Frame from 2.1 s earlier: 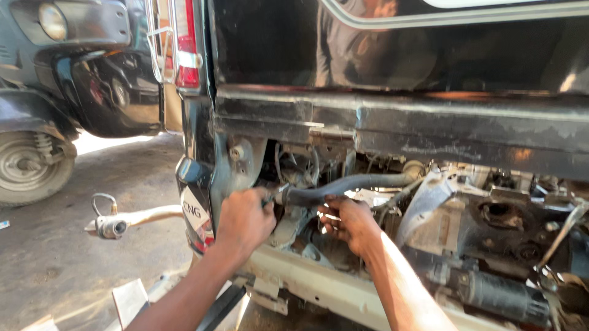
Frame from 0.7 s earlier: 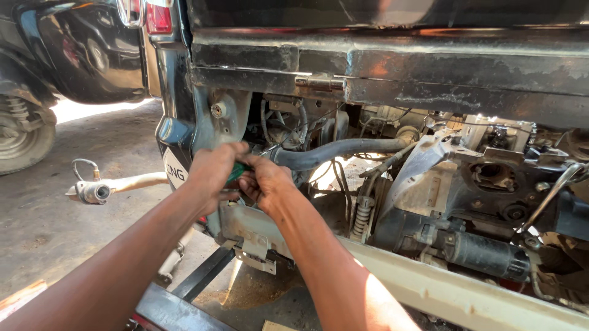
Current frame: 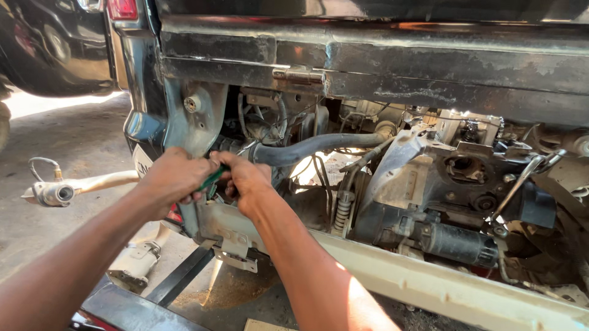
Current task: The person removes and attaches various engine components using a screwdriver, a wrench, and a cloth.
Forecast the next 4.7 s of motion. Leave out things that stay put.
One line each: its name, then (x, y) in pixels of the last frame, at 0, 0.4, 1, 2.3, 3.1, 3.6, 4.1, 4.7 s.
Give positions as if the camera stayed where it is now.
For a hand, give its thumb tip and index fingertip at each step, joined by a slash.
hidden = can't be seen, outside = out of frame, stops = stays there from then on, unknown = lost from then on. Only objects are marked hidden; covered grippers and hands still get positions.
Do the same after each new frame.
green-handled screwdriver: (219, 172) (218, 170) (229, 172) (219, 173) (219, 171) (219, 171) (229, 161) (224, 163)
left hand: (219, 161)/(208, 185) (220, 157)/(226, 169) (225, 169)/(229, 186) (228, 167)/(206, 183) (222, 168)/(199, 185) (221, 171)/(198, 183) (233, 178)/(206, 175) (222, 154)/(221, 177)
right hand: (215, 154)/(221, 167) (221, 147)/(217, 159) (232, 148)/(228, 161) (227, 149)/(226, 163) (222, 150)/(224, 165) (223, 150)/(224, 164) (235, 153)/(223, 155) (227, 149)/(223, 160)

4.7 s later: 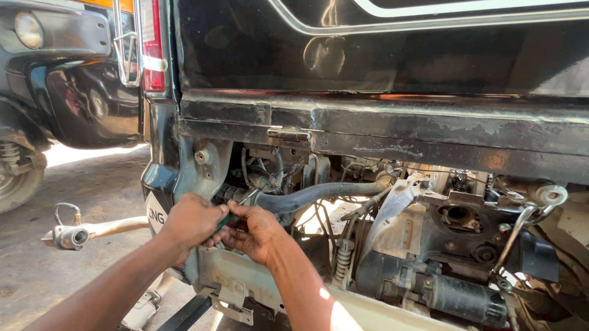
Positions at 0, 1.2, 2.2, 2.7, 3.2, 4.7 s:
green-handled screwdriver: (228, 215) (229, 222) (232, 219) (237, 216) (223, 220) (239, 194)
left hand: (227, 207)/(225, 228) (234, 210)/(234, 223) (233, 203)/(231, 228) (241, 207)/(240, 219) (223, 209)/(216, 219) (227, 191)/(215, 199)
right hand: (232, 202)/(228, 212) (230, 199)/(233, 210) (237, 201)/(240, 212) (236, 194)/(241, 205) (233, 203)/(232, 215) (271, 211)/(273, 204)

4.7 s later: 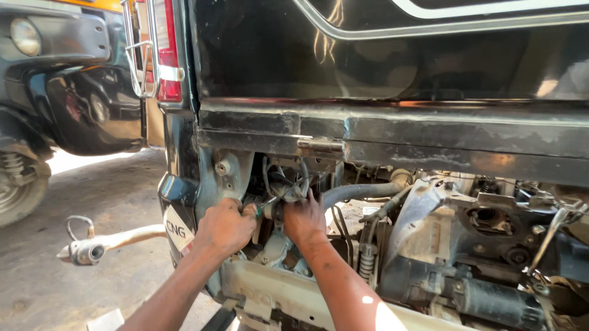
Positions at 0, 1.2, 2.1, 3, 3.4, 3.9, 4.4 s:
green-handled screwdriver: (262, 207) (263, 210) (261, 207) (258, 209) (277, 221) (312, 233) (337, 258)
curved black rubber hose: (345, 192) (354, 196) (341, 192) (303, 207) (360, 216) (436, 245) (412, 296)
left hand: (251, 205)/(237, 212) (252, 206)/(244, 210) (247, 202)/(238, 208) (248, 205)/(238, 206) (263, 210)/(257, 223) (298, 251)/(295, 244) (324, 272)/(314, 269)
right hand: (292, 220)/(293, 213) (303, 219)/(307, 222) (303, 226)/(299, 206) (278, 236)/(277, 219) (374, 211)/(382, 194) (532, 196)/(525, 210) (440, 258)/(433, 274)

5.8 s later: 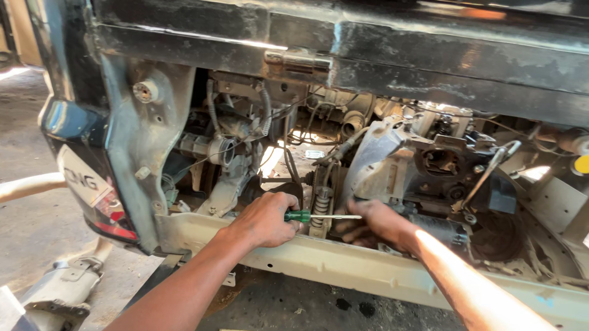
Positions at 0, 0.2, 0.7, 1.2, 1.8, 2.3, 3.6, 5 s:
green-handled screwdriver: (315, 216) (318, 220) (385, 219) (418, 279) outside hidden hidden hidden
left hand: (299, 228)/(294, 216) (308, 232)/(308, 217) (397, 217)/(394, 200) (486, 316)/(513, 307) outside/(464, 330) outside outside outside
right hand: (345, 206)/(340, 224) (336, 216)/(331, 226) (414, 233)/(406, 221) (518, 315)/(518, 302) outside outside outside outside

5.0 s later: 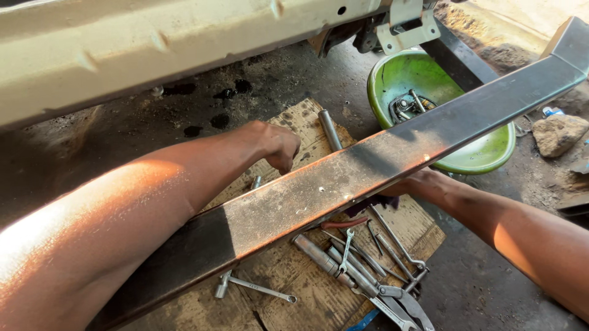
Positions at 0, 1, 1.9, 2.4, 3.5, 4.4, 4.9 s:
purple cloth: (373, 202) (261, 161) (222, 178) (221, 185) outside outside outside
silver ring wrench: (260, 289) (260, 289) (246, 286) (279, 255) (138, 103) outside outside
left hand: (283, 174)/(275, 167) (294, 169)/(291, 155) (263, 177)/(256, 161) (265, 184)/(256, 168) (162, 69)/(148, 97) outside (56, 6)/outside
right hand: (365, 182)/(364, 166) (343, 212)/(332, 202) (272, 304)/(280, 286) (304, 244)/(310, 238) (208, 77)/(223, 71) outside outside

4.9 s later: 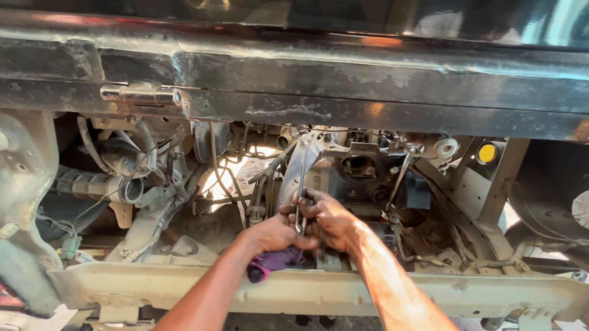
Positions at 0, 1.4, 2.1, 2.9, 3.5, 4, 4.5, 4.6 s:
purple cloth: (274, 262) (268, 258) (283, 256) (285, 254) (282, 257) (273, 257) (278, 255) (279, 255)
silver ring wrench: (300, 198) (317, 222) (299, 219) (295, 225) (299, 280) (298, 263) (300, 252) (302, 252)
left hand: (316, 242)/(312, 229) (293, 246)/(295, 246) (299, 233)/(301, 234) (298, 233)/(305, 235) (301, 238)/(303, 244) (298, 238)/(301, 244) (303, 240)/(305, 245) (303, 239)/(305, 245)
right hand: (306, 212)/(294, 201) (328, 204)/(323, 202) (322, 243)/(322, 234) (328, 240)/(326, 232) (298, 296)/(308, 278) (281, 249)/(294, 248) (303, 243)/(292, 229) (302, 246)/(293, 231)

